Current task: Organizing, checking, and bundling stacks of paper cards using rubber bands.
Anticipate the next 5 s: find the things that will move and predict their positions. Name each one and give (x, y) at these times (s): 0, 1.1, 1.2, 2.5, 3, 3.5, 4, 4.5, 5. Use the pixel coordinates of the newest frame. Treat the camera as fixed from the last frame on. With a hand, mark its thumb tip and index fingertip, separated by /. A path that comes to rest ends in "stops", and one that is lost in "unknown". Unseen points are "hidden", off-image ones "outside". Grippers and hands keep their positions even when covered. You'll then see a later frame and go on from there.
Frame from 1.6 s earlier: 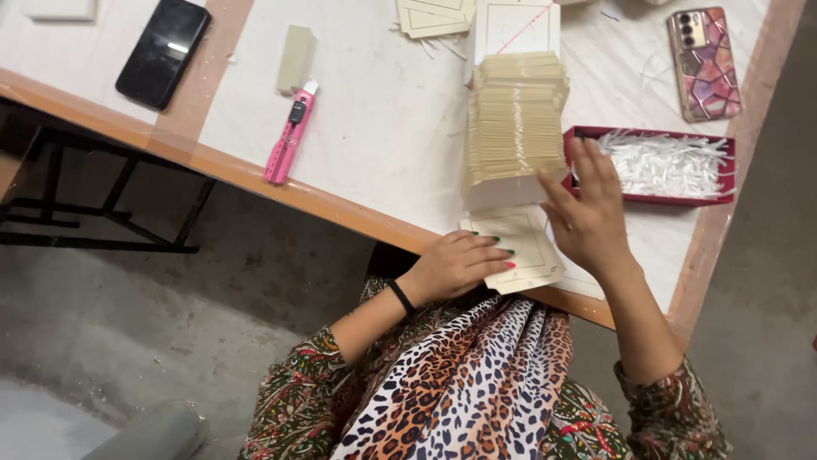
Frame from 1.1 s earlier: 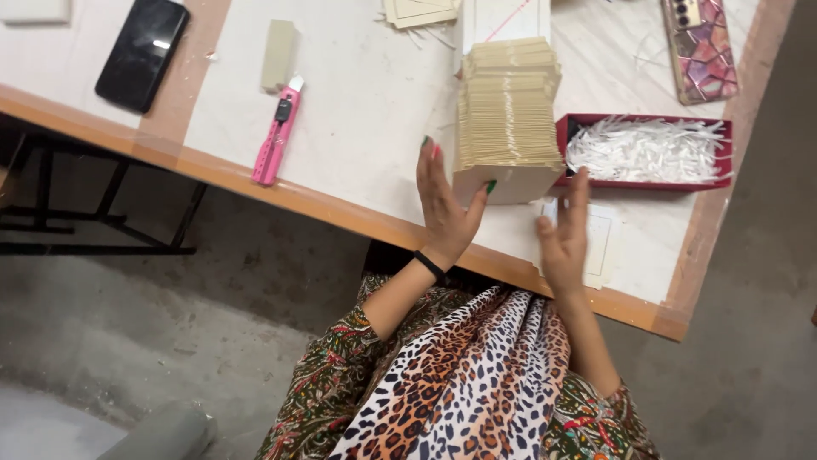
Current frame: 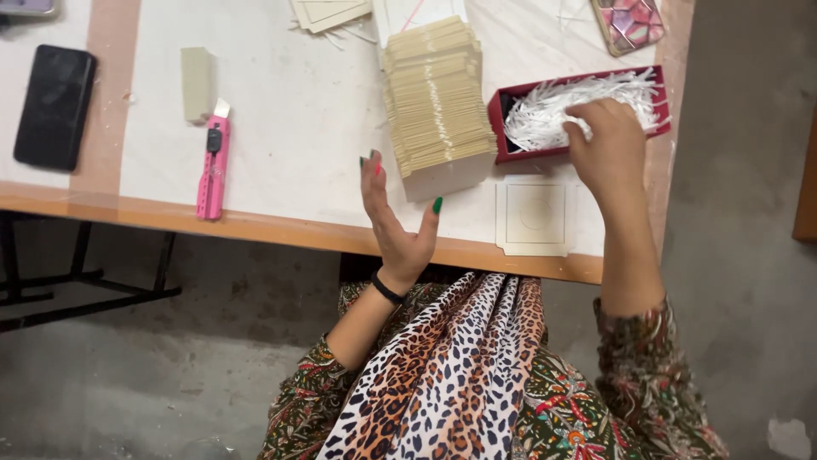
cream card with punched holes: hidden hidden hidden hidden (531, 223) (539, 227) (564, 227) stops
short white ribbon: (574, 124) (541, 202) (542, 205) (537, 229) (542, 232) (547, 235) (552, 238) (552, 238) (570, 235)
left hand: (435, 200)/(380, 165) (527, 231)/(550, 232) (527, 238)/(548, 239) (527, 242)/(530, 231) (523, 228)/(520, 197) (538, 210)/(554, 174) (536, 242)/(552, 225) (537, 240)/(542, 227) (536, 241)/(539, 220)
right hand: (568, 125)/(571, 114) (558, 210)/(547, 216) (553, 212)/(542, 213) (521, 254)/(527, 223) (552, 194)/(557, 191) (557, 204)/(560, 205) (545, 236)/(554, 234) (543, 238)/(552, 237) (576, 238)/(578, 237)

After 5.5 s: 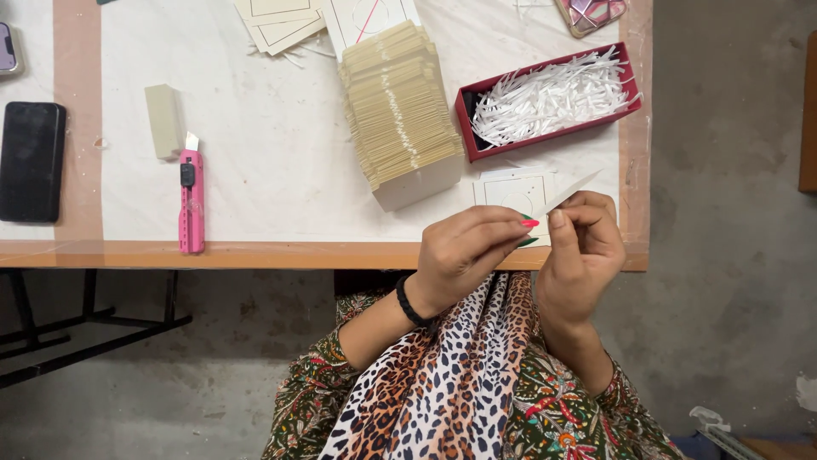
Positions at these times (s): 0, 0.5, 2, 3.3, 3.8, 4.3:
cream card with punched holes: (549, 208) (545, 188) (511, 204) (512, 204) (485, 227) (434, 187)
short white ribbon: (558, 223) (566, 229) (549, 237) (551, 244) (481, 209) (427, 181)
left hand: (522, 239)/(524, 225) (536, 255)/(553, 239) (539, 223)/(526, 213) (535, 245)/(531, 235) (459, 262)/(424, 241) (433, 197)/(391, 160)
right hand: (558, 214)/(560, 216) (573, 217)/(567, 221) (562, 242)/(558, 233) (548, 249)/(559, 236) (523, 208)/(535, 201) (459, 165)/(459, 150)

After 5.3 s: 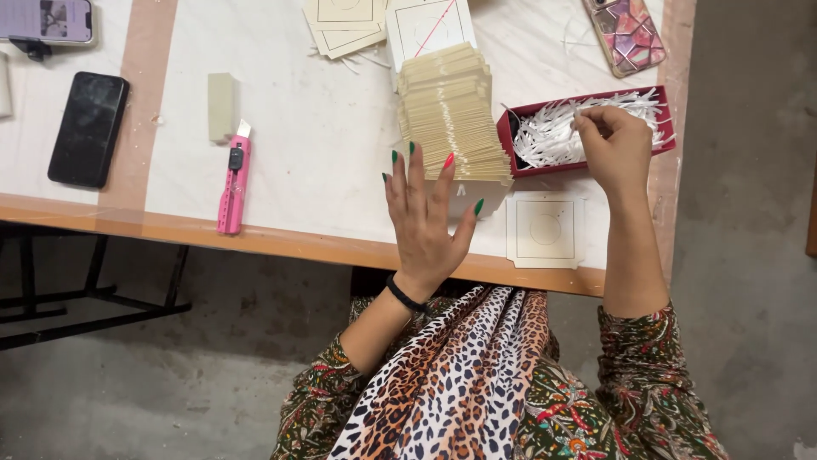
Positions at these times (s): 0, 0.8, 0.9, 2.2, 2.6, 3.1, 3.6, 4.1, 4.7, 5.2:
cream card with punched holes: (544, 229) (544, 229) (544, 229) (544, 229) (534, 234) (547, 232) (583, 244) (575, 232) (570, 219) (570, 219)
short white ribbon: (576, 121) (564, 232) (561, 238) (557, 245) hidden hidden hidden (556, 242) (563, 222) (559, 222)
left hand: (473, 207)/(449, 161) (546, 243)/(563, 242) (550, 252)/(562, 249) (534, 238)/(528, 217) (516, 233)/(519, 215) (532, 227)/(541, 205) (550, 238)/(577, 217) (543, 242)/(550, 228) (537, 231)/(543, 210) (532, 237)/(542, 224)
right hand: (580, 120)/(580, 115) (574, 219)/(568, 217) (559, 234)/(552, 228) (560, 243)/(562, 241) (548, 211)/(547, 201) (566, 208)/(569, 203) (597, 249)/(601, 248) (553, 241)/(561, 237) (566, 225)/(568, 226) (564, 226)/(565, 224)

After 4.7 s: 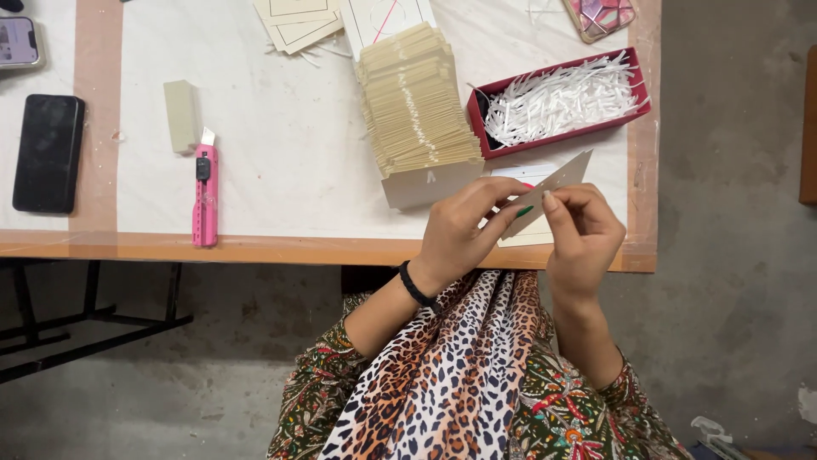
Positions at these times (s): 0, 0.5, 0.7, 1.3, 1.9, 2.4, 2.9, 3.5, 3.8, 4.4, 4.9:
cream card with punched holes: (546, 194) (544, 195) (546, 195) (534, 155) (530, 152) (551, 198) (546, 192) (555, 196) (551, 197) (553, 197) (541, 193)
short white ribbon: (546, 195) (541, 197) (539, 200) (561, 213) (554, 225) (539, 230) (546, 223) (543, 234) (542, 231) (546, 236) (539, 230)
left hand: (519, 208)/(522, 186) (514, 216)/(521, 201) (515, 218)/(527, 204) (532, 242)/(553, 231) (542, 213)/(532, 207) (523, 220)/(520, 217) (540, 232)/(534, 212) (531, 229)/(532, 221) (526, 227)/(529, 223) (532, 236)/(536, 229) (527, 229)/(520, 214)
right hand: (550, 199)/(552, 200) (548, 200)/(549, 198) (550, 202)/(551, 199) (568, 215)/(572, 219) (556, 226)/(554, 218) (556, 228)/(555, 224) (556, 229)/(555, 222) (552, 234)/(554, 226) (554, 233)/(556, 225) (557, 235)/(554, 228) (549, 232)/(547, 228)

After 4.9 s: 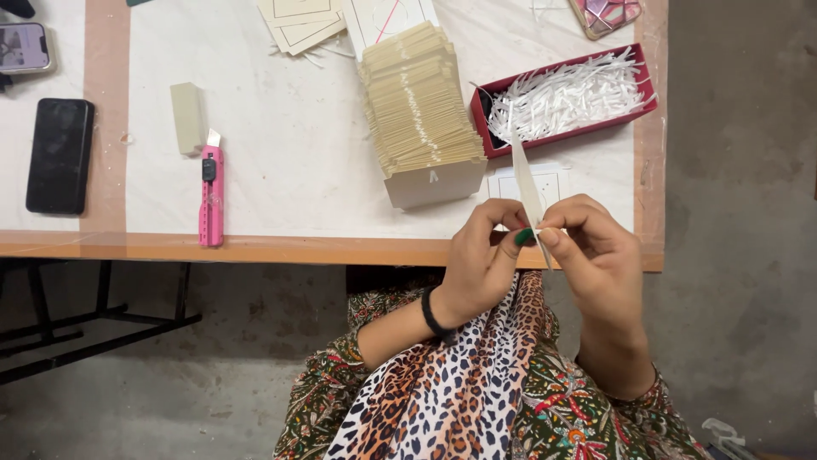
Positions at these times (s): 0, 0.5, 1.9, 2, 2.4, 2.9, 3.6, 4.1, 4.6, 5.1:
cream card with punched holes: (530, 197) (506, 193) (424, 195) stops
short white ribbon: (536, 231) (539, 242) (432, 184) stops
short white ribbon: hidden hidden hidden hidden (538, 110) (524, 226) (512, 211) (509, 226) (510, 243) (516, 241)
left hand: (524, 230)/(517, 215) (528, 247)/(514, 239) (432, 198)/(349, 170) (429, 198)/(343, 170) (416, 205)/(354, 176) (512, 238)/(523, 238) (504, 221)/(479, 175) (494, 228)/(493, 196) (506, 257)/(500, 250) (480, 239)/(483, 224)
right hand: (546, 233)/(544, 229) (538, 247)/(546, 234) (516, 107)/(531, 106) (524, 111)/(534, 110) (535, 111)/(540, 108) (534, 209)/(531, 209) (504, 244)/(519, 212) (511, 233)/(516, 221) (503, 263)/(508, 254) (527, 184)/(533, 172)

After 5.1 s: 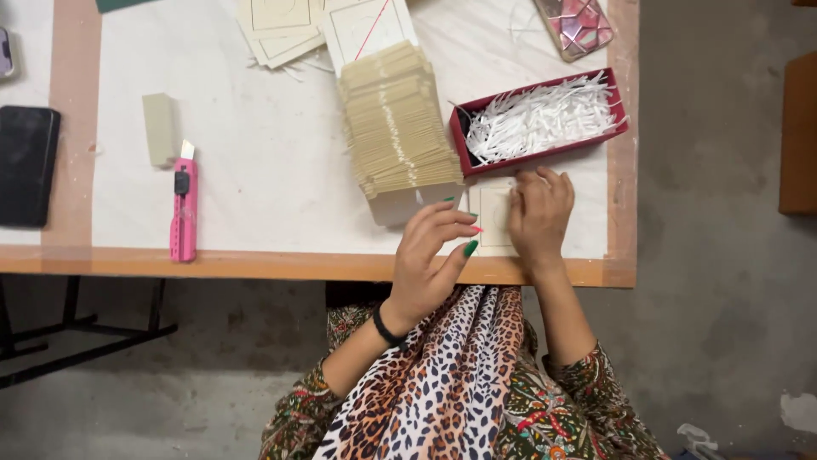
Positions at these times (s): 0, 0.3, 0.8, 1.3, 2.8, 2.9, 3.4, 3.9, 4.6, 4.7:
cream card with punched holes: (504, 217) (514, 227) (535, 225) (528, 221) (539, 184) (543, 190) (557, 211) (538, 213) (490, 250) (453, 246)
short white ribbon: (504, 250) (508, 249) (515, 247) (519, 244) (551, 256) (550, 258) (540, 263) (543, 268) hidden hidden
left hand: (469, 247)/(472, 233) (513, 221)/(516, 172) (504, 255)/(513, 234) (500, 244)/(501, 229) (540, 255)/(538, 238) (539, 258)/(535, 245) (531, 258)/(518, 251) (533, 266)/(528, 256) (443, 257)/(423, 235) (430, 249)/(383, 212)
right hand: (513, 192)/(520, 181) (534, 208)/(538, 208) (516, 251)/(524, 244) (516, 250)/(521, 240) (558, 257)/(557, 240) (560, 262)/(562, 246) (553, 267)/(550, 255) (549, 268)/(545, 262) (529, 235)/(538, 230) (479, 233)/(483, 223)

